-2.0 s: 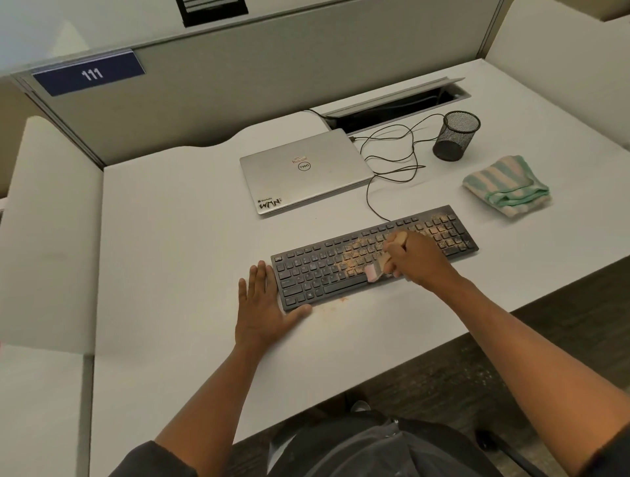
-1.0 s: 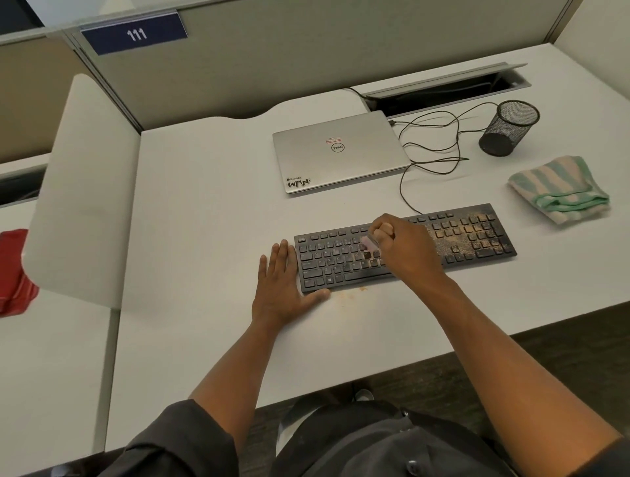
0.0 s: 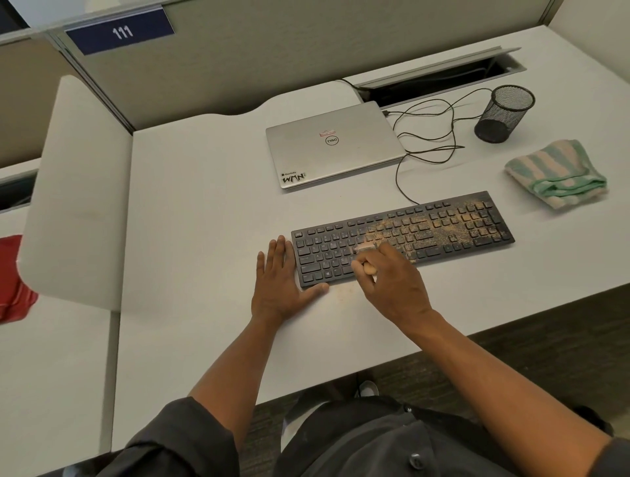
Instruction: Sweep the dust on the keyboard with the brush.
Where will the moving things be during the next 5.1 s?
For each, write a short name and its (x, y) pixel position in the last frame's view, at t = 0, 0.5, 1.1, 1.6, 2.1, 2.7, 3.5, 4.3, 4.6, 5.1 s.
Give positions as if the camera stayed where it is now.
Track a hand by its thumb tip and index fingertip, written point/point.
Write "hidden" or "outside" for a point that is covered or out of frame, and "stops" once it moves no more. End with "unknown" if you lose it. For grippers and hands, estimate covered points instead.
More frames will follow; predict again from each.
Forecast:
small wooden-handled paintbrush: (367, 257) (367, 255) (363, 257) (379, 249) (365, 257) (349, 262) (360, 266) (370, 252) (372, 237) (353, 238)
right hand: (357, 263)/(360, 263) (360, 255)/(360, 253) (357, 266)/(355, 254) (377, 255)/(375, 248) (363, 256)/(358, 260) (345, 268)/(345, 262) (359, 268)/(355, 267) (370, 254)/(363, 258) (374, 238)/(364, 238) (354, 239)/(348, 241)

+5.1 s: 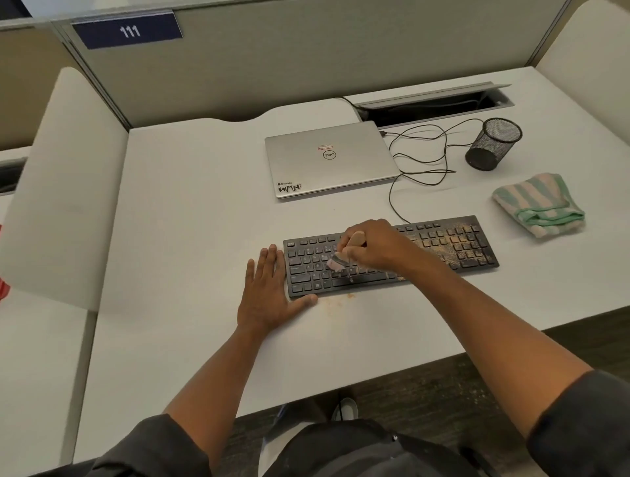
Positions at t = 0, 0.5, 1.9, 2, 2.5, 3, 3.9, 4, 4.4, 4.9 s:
small wooden-handled paintbrush: (345, 252) (351, 254) (362, 247) (363, 261) (354, 250) (350, 245) (335, 251) (340, 248) (337, 238) (332, 234)
right hand: (347, 253)/(340, 254) (345, 243)/(349, 248) (366, 234)/(365, 250) (367, 240)/(366, 258) (361, 229)/(357, 242) (354, 223)/(351, 235) (336, 228)/(338, 243) (339, 223)/(341, 237) (333, 223)/(339, 233) (324, 230)/(329, 237)

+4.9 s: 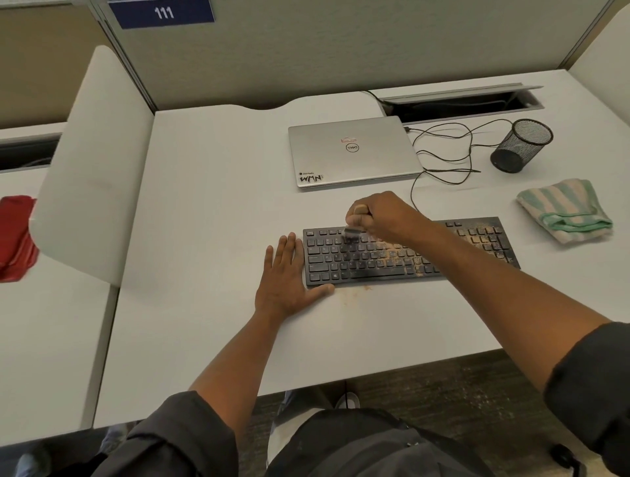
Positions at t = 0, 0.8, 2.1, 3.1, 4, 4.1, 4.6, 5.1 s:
small wooden-handled paintbrush: (354, 225) (362, 234) (372, 243) (358, 249) (375, 256) (367, 256) (367, 255) (373, 256)
left hand: (333, 283)/(297, 237) (333, 284)/(297, 237) (333, 283)/(297, 237) (333, 283)/(297, 238) (329, 281)/(296, 237) (323, 268)/(293, 233) (340, 245)/(330, 219) (339, 245)/(330, 221)
right hand: (347, 221)/(351, 228) (366, 219)/(365, 232) (378, 219)/(373, 229) (369, 235)/(360, 246) (383, 246)/(372, 254) (379, 249)/(368, 254) (381, 250)/(370, 251) (382, 274)/(371, 256)

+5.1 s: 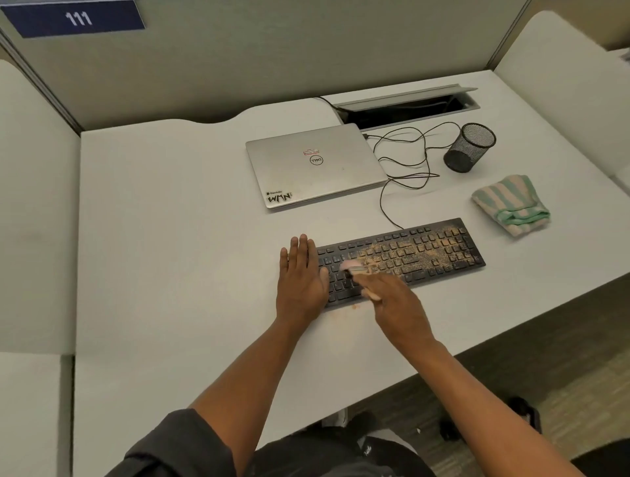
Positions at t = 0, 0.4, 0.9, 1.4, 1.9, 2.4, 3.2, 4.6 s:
small wooden-handled paintbrush: (359, 276) (367, 268) (378, 255) (362, 251) (362, 262) (365, 255) (354, 257) (366, 267)
right hand: (370, 293)/(357, 277) (377, 289)/(363, 270) (387, 279)/(371, 261) (373, 271)/(359, 255) (370, 270)/(354, 261) (372, 240)/(364, 251) (359, 238)/(352, 255) (373, 250)/(364, 262)

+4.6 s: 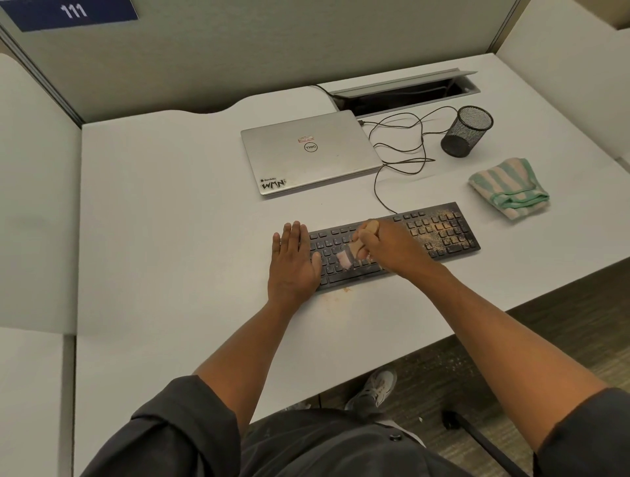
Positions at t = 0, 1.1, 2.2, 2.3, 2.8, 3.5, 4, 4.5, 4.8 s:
small wooden-handled paintbrush: (355, 249) (355, 241) (360, 226) (351, 233) (359, 221) (350, 215) (361, 241) (366, 230) (373, 238)
right hand: (362, 232)/(353, 244) (366, 243)/(354, 245) (362, 223)/(353, 224) (357, 230)/(350, 231) (363, 210)/(357, 219) (358, 194)/(358, 206) (360, 224)/(362, 235) (368, 220)/(364, 231) (375, 220)/(372, 233)

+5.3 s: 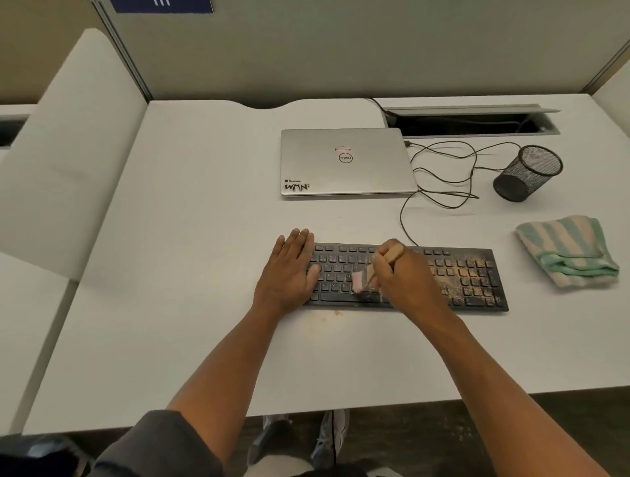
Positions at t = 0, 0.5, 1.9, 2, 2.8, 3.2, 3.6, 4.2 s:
small wooden-handled paintbrush: (372, 272) (363, 272) (338, 295) (344, 300) (346, 304) (371, 307) (382, 307) (377, 283)
right hand: (377, 258)/(375, 271) (370, 249)/(366, 269) (347, 293)/(338, 297) (356, 295)/(348, 301) (359, 301)/(350, 301) (383, 306)/(376, 305) (394, 308)/(385, 305) (377, 288)/(371, 285)

